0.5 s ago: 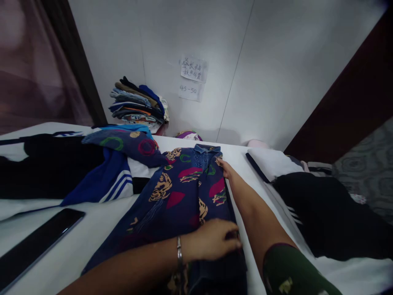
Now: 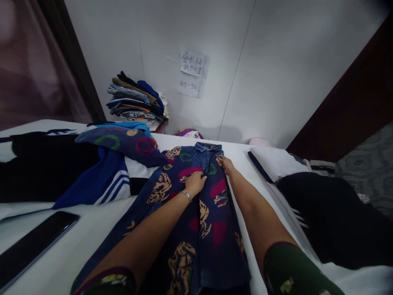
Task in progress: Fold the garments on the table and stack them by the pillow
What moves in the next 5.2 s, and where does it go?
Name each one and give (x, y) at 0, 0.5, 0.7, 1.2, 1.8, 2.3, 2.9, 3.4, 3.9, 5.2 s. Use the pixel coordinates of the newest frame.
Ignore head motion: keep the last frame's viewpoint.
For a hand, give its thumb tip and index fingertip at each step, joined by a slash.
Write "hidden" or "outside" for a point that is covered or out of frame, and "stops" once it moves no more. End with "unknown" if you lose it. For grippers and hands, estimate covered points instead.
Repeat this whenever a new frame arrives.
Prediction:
patterned navy denim shirt: (187, 206) (193, 209) (197, 206) (197, 204) (196, 206) (195, 212) (195, 215) (191, 217) (189, 219) (185, 220)
left hand: (204, 176)/(202, 176) (200, 178)/(200, 178) (200, 178)/(200, 177) (200, 179)/(202, 179) (200, 179)/(201, 178) (200, 179)/(202, 177) (200, 178)/(202, 177) (211, 192)/(209, 181) (210, 192)/(208, 181) (218, 266)/(219, 237)
right hand: (219, 155)/(217, 157) (219, 155)/(221, 153) (217, 157)/(218, 155) (212, 159)/(216, 153) (205, 168)/(209, 162) (204, 201)/(208, 187) outside/(215, 259) (212, 258)/(216, 228) (209, 199)/(215, 186) (212, 203)/(214, 191)

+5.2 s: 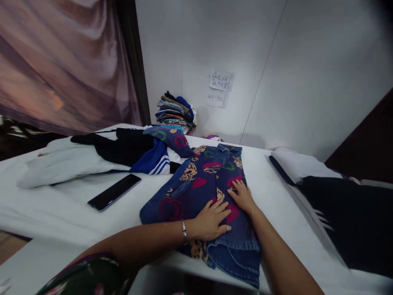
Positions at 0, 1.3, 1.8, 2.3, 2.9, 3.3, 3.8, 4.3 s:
patterned navy denim shirt: (206, 197) (203, 190) (203, 188) (208, 199) (214, 198) (222, 194) stops
left hand: (231, 231)/(233, 213) (164, 130)/(163, 132) (204, 134)/(206, 133) unknown
right hand: (229, 189)/(232, 181) (221, 198)/(224, 187) (224, 184)/(228, 173) (221, 169)/(224, 164) (241, 125)/(240, 121) (258, 135)/(257, 131) (219, 174)/(213, 165) (208, 189)/(205, 181)

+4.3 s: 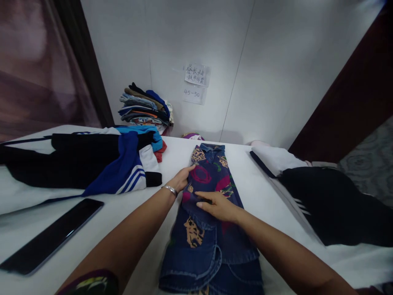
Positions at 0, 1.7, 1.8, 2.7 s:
left hand: (196, 167)/(202, 169) (199, 182)/(203, 189) (196, 181)/(204, 189) (194, 218)/(180, 221)
right hand: (199, 202)/(193, 192) (198, 160)/(199, 158) unknown

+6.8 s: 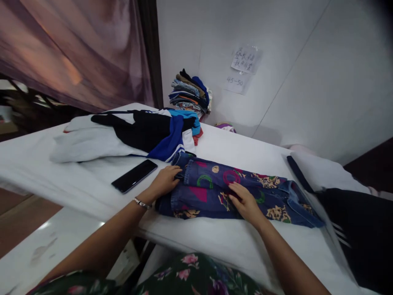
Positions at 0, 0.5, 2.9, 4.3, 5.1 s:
patterned navy denim shirt: (227, 193) (227, 192) (216, 187) (216, 189) (215, 189)
right hand: (235, 198)/(232, 188) (215, 179)/(209, 176) (250, 184)/(252, 177) (276, 184)/(278, 179) (283, 204)/(283, 200)

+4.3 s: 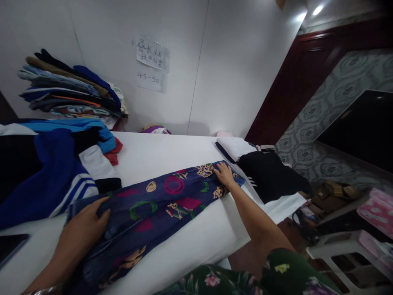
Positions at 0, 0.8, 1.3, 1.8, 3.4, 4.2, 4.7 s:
patterned navy denim shirt: (165, 205) (164, 206) (163, 205) (181, 201) (181, 200) (166, 202) (165, 202)
right hand: (215, 170)/(216, 165) (224, 184)/(223, 180) (192, 188)/(189, 178) (158, 213)/(156, 197) (159, 214)/(155, 196) (156, 221)/(150, 205) (199, 177)/(198, 172)

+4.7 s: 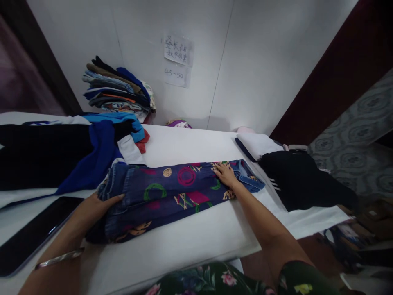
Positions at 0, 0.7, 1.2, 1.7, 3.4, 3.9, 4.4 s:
patterned navy denim shirt: (181, 191) (184, 193) (187, 191) (187, 189) (190, 191) (193, 191) (211, 183)
left hand: (124, 193)/(116, 189) (102, 207)/(99, 202) (135, 182)/(135, 178) (133, 204)/(139, 197) (114, 196)/(114, 199) (141, 175)/(145, 161) (210, 168)/(210, 159)
right hand: (214, 171)/(214, 166) (188, 187)/(186, 179) (203, 172)/(200, 165) (201, 192)/(194, 180) (161, 201)/(162, 185) (159, 178)/(156, 168) (217, 165)/(196, 173)

